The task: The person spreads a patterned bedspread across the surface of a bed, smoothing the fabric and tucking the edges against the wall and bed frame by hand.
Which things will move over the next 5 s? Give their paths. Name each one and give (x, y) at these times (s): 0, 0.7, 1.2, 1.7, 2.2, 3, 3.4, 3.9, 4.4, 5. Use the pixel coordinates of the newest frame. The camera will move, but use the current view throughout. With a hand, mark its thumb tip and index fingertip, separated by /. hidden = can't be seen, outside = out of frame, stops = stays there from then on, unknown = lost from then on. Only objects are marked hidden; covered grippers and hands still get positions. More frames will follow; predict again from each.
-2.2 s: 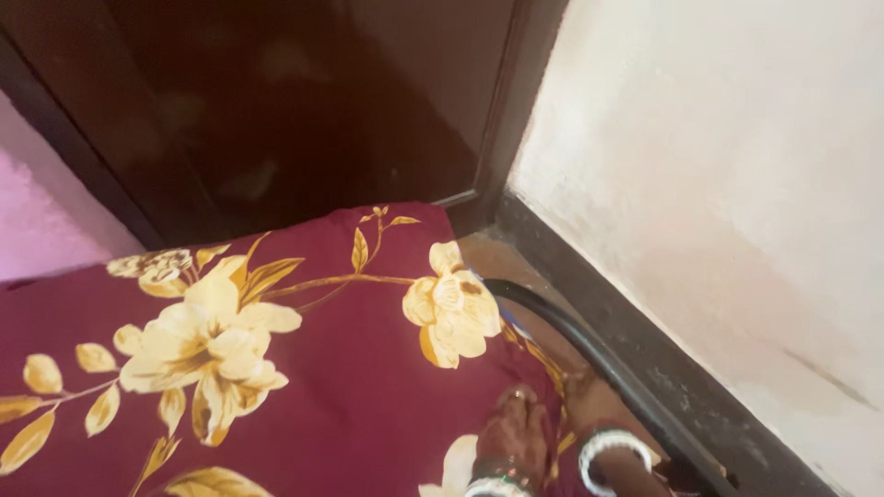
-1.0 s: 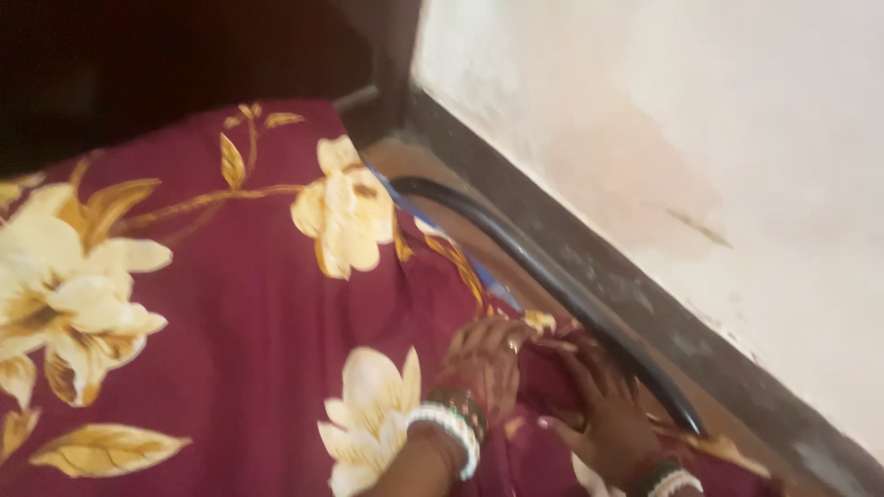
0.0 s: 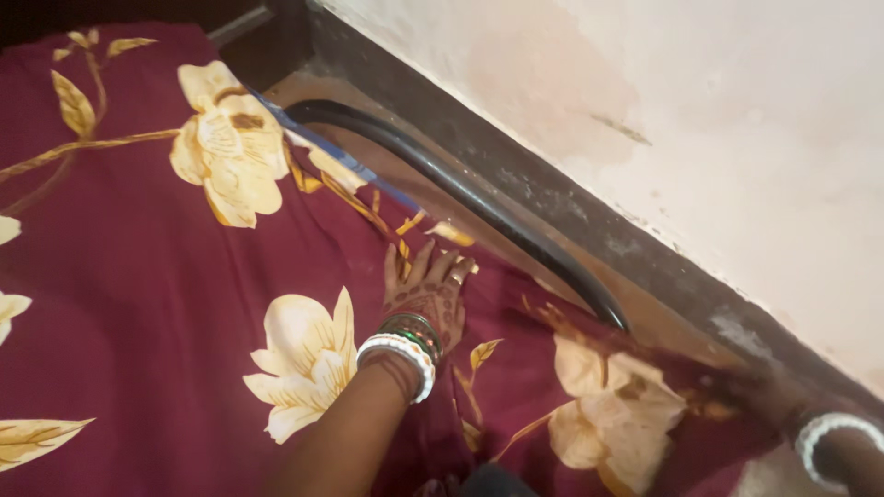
maroon floral bedspread: (262, 297) (390, 324) (388, 335) (380, 337) (263, 314) (141, 323) (122, 324) (80, 330) (78, 321) (112, 312)
left hand: (458, 305)/(465, 259) (577, 338)/(579, 340) (610, 367)/(609, 345) (620, 435)/(643, 400) (446, 298)/(445, 265) (401, 309)/(367, 260) (400, 354)/(402, 310) (332, 295)/(332, 255) (269, 257)/(263, 250) (319, 276)/(287, 238)
right hand: (662, 367)/(662, 361) (696, 431)/(731, 407) (797, 486)/(786, 471) (739, 446)/(755, 427) (566, 375)/(560, 331) (467, 268)/(463, 269) (464, 258)/(465, 251) (357, 244)/(333, 218) (349, 206)/(357, 207) (406, 226)/(411, 220)

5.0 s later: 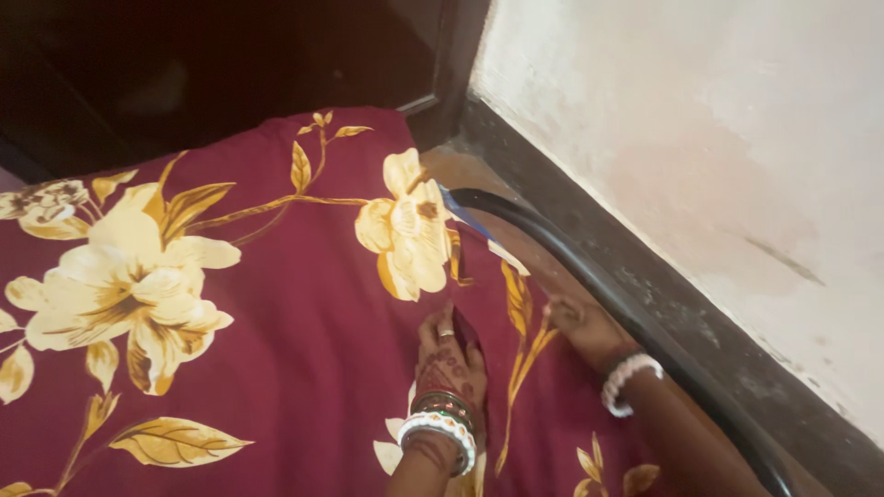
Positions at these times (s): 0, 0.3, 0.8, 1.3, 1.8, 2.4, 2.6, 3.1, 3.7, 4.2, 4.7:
maroon floral bedspread: (297, 338) (301, 339) (313, 340) (365, 335) (397, 335) (410, 331) (409, 332) (372, 340) (264, 327) (218, 287) (238, 214)
left hand: (473, 343)/(449, 301) (492, 351)/(465, 286) (580, 438)/(576, 377) (639, 458)/(630, 391) (647, 474)/(642, 398) (655, 465)/(661, 392) (663, 471)/(644, 386) (610, 458)/(608, 416) (437, 375)/(438, 332) (308, 300)/(298, 261) (279, 199)/(254, 160)
right hand: (549, 305)/(551, 298) (577, 337)/(580, 337) (643, 367)/(641, 353) (674, 408)/(672, 409) outside/(757, 489) outside outside (625, 457)/(609, 422) (547, 394)/(538, 361) (405, 307)/(391, 281) (407, 199)/(407, 175)

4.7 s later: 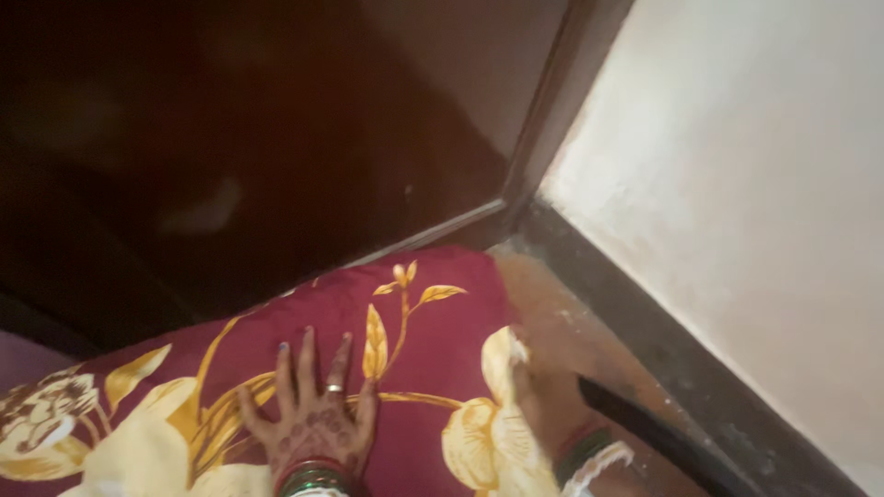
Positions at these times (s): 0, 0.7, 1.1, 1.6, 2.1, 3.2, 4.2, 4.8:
maroon floral bedspread: (318, 400) (336, 351) (332, 366) (308, 387) (345, 390) (347, 372) (362, 367) (349, 369)
left hand: (368, 384)/(343, 338) (375, 379)/(352, 332) (388, 391)/(366, 341) (386, 394)/(361, 362) (363, 377)/(341, 330) (365, 364)/(340, 324) (366, 369)/(344, 320) (368, 368)/(337, 325)
right hand: (515, 366)/(514, 332) (403, 292)/(386, 278) (456, 239)/(471, 218) (446, 251)/(452, 242) (516, 219)/(517, 212) (453, 222)/(451, 221) (529, 209)/(534, 210) (429, 269)/(423, 246)

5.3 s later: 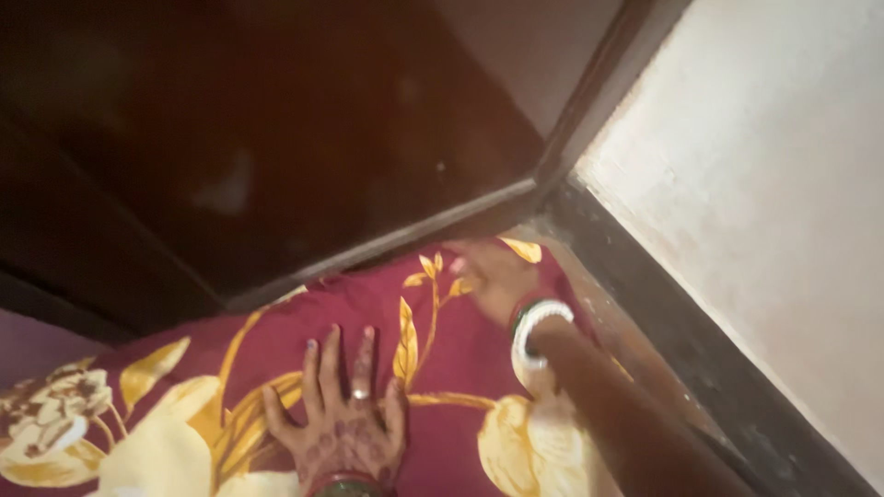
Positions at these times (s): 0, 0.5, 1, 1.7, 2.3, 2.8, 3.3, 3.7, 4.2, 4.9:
maroon floral bedspread: (352, 393) (397, 458) outside outside outside outside outside outside outside outside
left hand: (391, 385)/(364, 332) (373, 401)/(339, 339) outside outside outside outside outside outside outside outside
right hand: (458, 279)/(444, 246) (535, 493)/(521, 431) outside outside outside outside outside outside outside outside

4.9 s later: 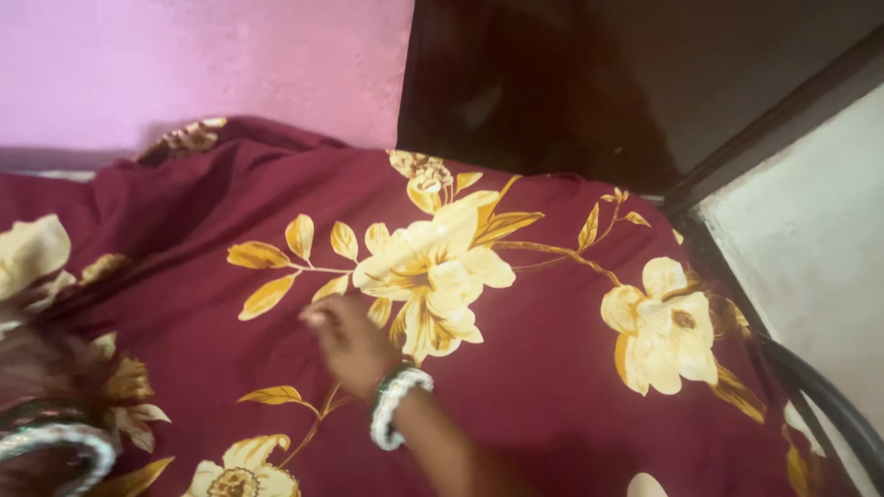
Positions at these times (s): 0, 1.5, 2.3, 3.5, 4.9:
maroon floral bedspread: (387, 324) (326, 260) (349, 276) (457, 346) (484, 285)
left hand: (181, 290)/(159, 270) (160, 187)/(137, 170) (306, 214)/(296, 184) (316, 365)/(303, 304) (325, 282)/(306, 230)
right hand: (311, 318)/(308, 318) (389, 264)/(401, 222) (382, 260)/(392, 219) (541, 406)/(566, 361) (442, 292)/(476, 242)

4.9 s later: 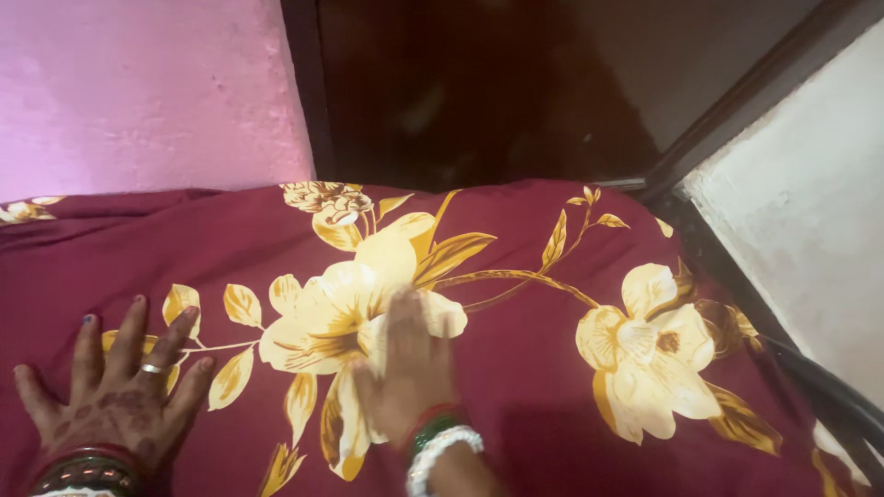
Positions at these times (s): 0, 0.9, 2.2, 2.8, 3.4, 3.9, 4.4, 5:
maroon floral bedspread: (407, 345) (407, 330) (452, 308) (448, 327) (417, 327) (456, 327) (468, 365) (429, 401)
left hand: (209, 367)/(182, 304) (350, 276)/(339, 224) (346, 282)/(337, 233) (339, 282)/(324, 231) (451, 294)/(455, 251) (438, 297)/(437, 258) (497, 359)/(510, 318) outside
right hand: (355, 362)/(394, 297) (527, 265)/(552, 231) (371, 388)/(389, 329) (637, 338)/(662, 300) (575, 277)/(576, 238) (529, 383)/(534, 335) (659, 460)/(676, 412) outside/(808, 457)

